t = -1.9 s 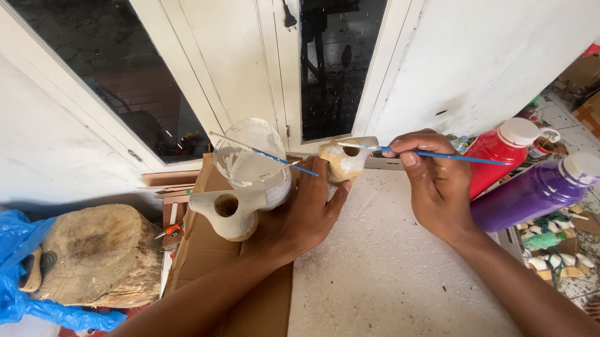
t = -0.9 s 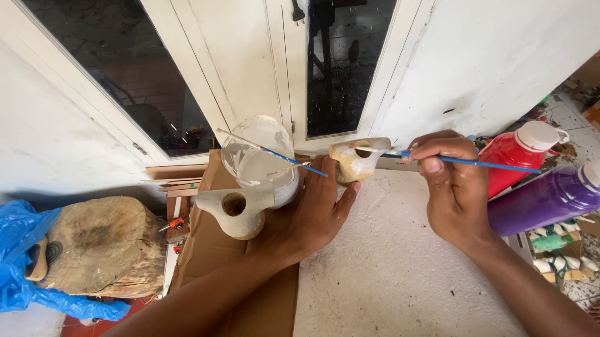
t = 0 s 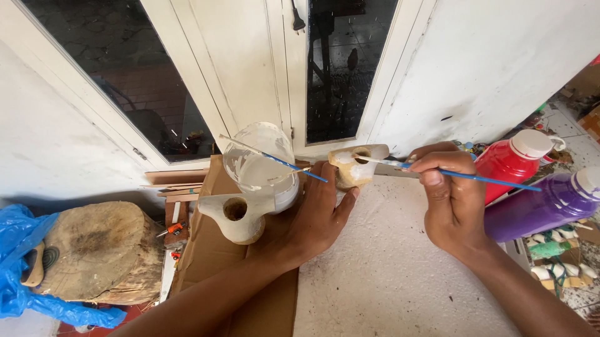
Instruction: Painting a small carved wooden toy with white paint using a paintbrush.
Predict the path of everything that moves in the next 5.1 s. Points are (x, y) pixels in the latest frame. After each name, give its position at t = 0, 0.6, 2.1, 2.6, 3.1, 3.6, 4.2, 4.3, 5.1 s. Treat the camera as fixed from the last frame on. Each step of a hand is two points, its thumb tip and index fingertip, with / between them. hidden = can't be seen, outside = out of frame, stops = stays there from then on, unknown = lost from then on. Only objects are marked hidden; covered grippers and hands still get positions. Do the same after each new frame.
thin blue-handled paintbrush: (446, 172) (421, 178) (423, 177) (430, 173) (426, 168) (438, 167) (397, 188) (395, 189) (425, 168)
right hand: (436, 165)/(417, 168) (409, 171)/(393, 171) (414, 168)/(394, 168) (414, 164)/(404, 166) (406, 160)/(403, 159) (416, 160)/(408, 158) (388, 182)/(371, 181) (391, 182)/(371, 183) (405, 167)/(408, 163)

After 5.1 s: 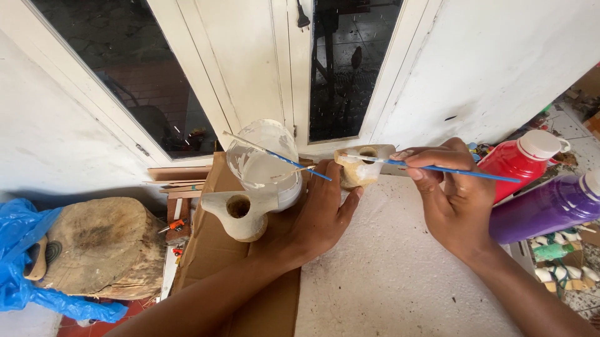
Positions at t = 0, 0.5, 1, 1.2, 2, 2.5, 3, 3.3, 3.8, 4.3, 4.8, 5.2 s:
thin blue-handled paintbrush: (431, 168) (428, 174) (439, 173) (453, 173) (444, 174) (423, 155) (318, 125) (302, 118) (290, 123) (342, 91) (428, 131) (437, 170)
small carved wooden toy with a hole: (363, 165) (363, 164) (362, 164) (362, 164) (359, 162) (355, 164) (345, 165) (343, 166) (344, 175) (355, 161) stops
right hand: (410, 166)/(414, 162) (408, 168)/(408, 167) (419, 167)/(414, 166) (433, 167)/(430, 169) (421, 166)/(420, 166) (416, 156)/(400, 146) (314, 124)/(301, 132) (302, 118)/(303, 119) (287, 121)/(293, 127) (356, 79)/(355, 84) (460, 127)/(449, 132) (449, 169)/(448, 169)

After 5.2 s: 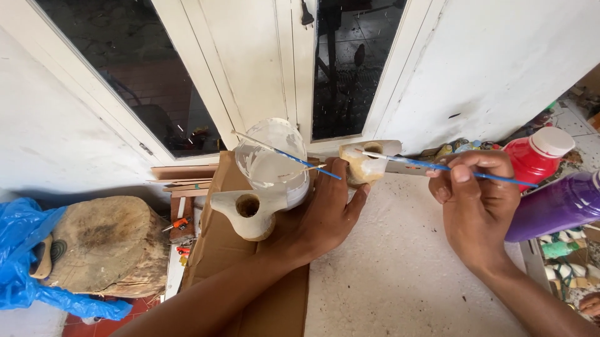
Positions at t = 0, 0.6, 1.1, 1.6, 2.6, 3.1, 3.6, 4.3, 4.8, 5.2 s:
thin blue-handled paintbrush: (448, 168) (443, 194) (424, 203) (424, 211) (435, 211) (451, 212) (467, 213) (412, 224) (437, 204) (461, 186)
right hand: (460, 168)/(459, 168) (431, 188)/(434, 187) (416, 200)/(412, 194) (418, 208)/(411, 203) (425, 204)/(417, 198) (438, 202)/(427, 198) (453, 197)/(438, 196) (403, 220)/(391, 210) (435, 206)/(414, 189) (431, 179)/(441, 175)

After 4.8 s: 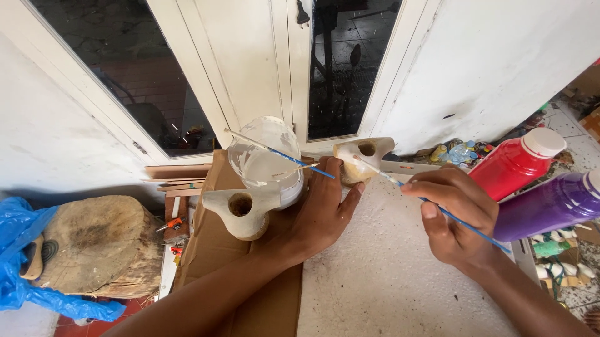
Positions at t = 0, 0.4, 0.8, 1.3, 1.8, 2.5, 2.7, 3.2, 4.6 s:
thin blue-handled paintbrush: (430, 203) (454, 185) (433, 145) (420, 119) (422, 127) (446, 117) (438, 121) (428, 140) (486, 165)
right hand: (428, 205)/(408, 188) (424, 178)/(434, 174) (407, 145)/(409, 140) (395, 126)/(395, 122) (393, 133)/(393, 130) (417, 123)/(420, 122) (410, 127)/(414, 126) (399, 145)/(399, 139) (450, 159)/(458, 155)

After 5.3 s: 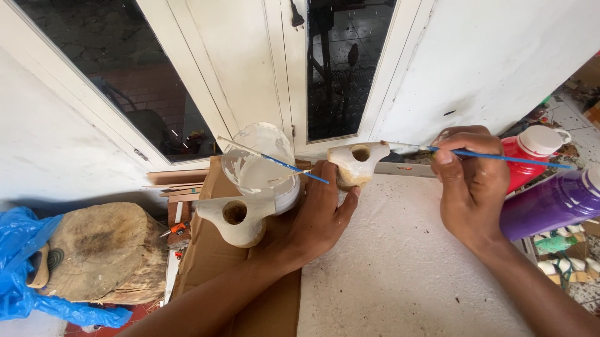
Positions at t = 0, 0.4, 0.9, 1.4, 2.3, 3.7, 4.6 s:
thin blue-handled paintbrush: (476, 154) (475, 151) (469, 163) (418, 201) (441, 193) (439, 199) (469, 182)
right hand: (444, 151)/(446, 147) (446, 148)/(449, 144) (439, 158)/(449, 156) (396, 195)/(395, 189) (414, 184)/(421, 178) (412, 188)/(418, 183) (439, 169)/(451, 164)

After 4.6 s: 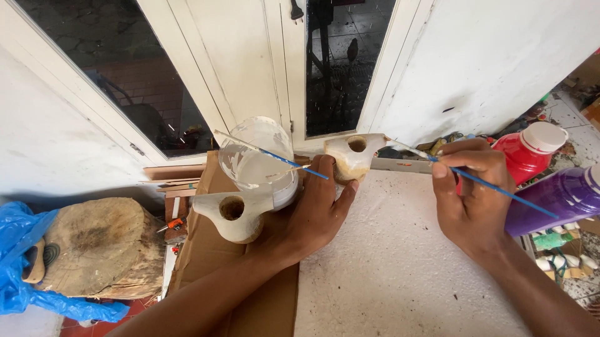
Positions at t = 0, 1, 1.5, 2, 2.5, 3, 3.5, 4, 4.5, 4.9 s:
thin blue-handled paintbrush: (471, 178) (483, 178) (470, 179) (474, 175) (476, 174) (452, 192) (457, 194) (459, 185) (441, 204) (438, 208)
left hand: (352, 182)/(339, 177) (354, 186)/(343, 175) (359, 188)/(347, 178) (357, 189)/(345, 177) (358, 186)/(345, 179) (357, 185)/(346, 180) (358, 187)/(347, 175) (357, 189)/(345, 178) (359, 186)/(346, 169) (362, 184)/(348, 165)
right hand: (440, 165)/(453, 160) (452, 161)/(457, 164) (439, 164)/(445, 165) (443, 162)/(451, 163) (447, 162)/(453, 159) (419, 183)/(427, 181) (422, 178)/(429, 181) (430, 172)/(434, 174) (408, 186)/(412, 188) (409, 186)/(410, 190)

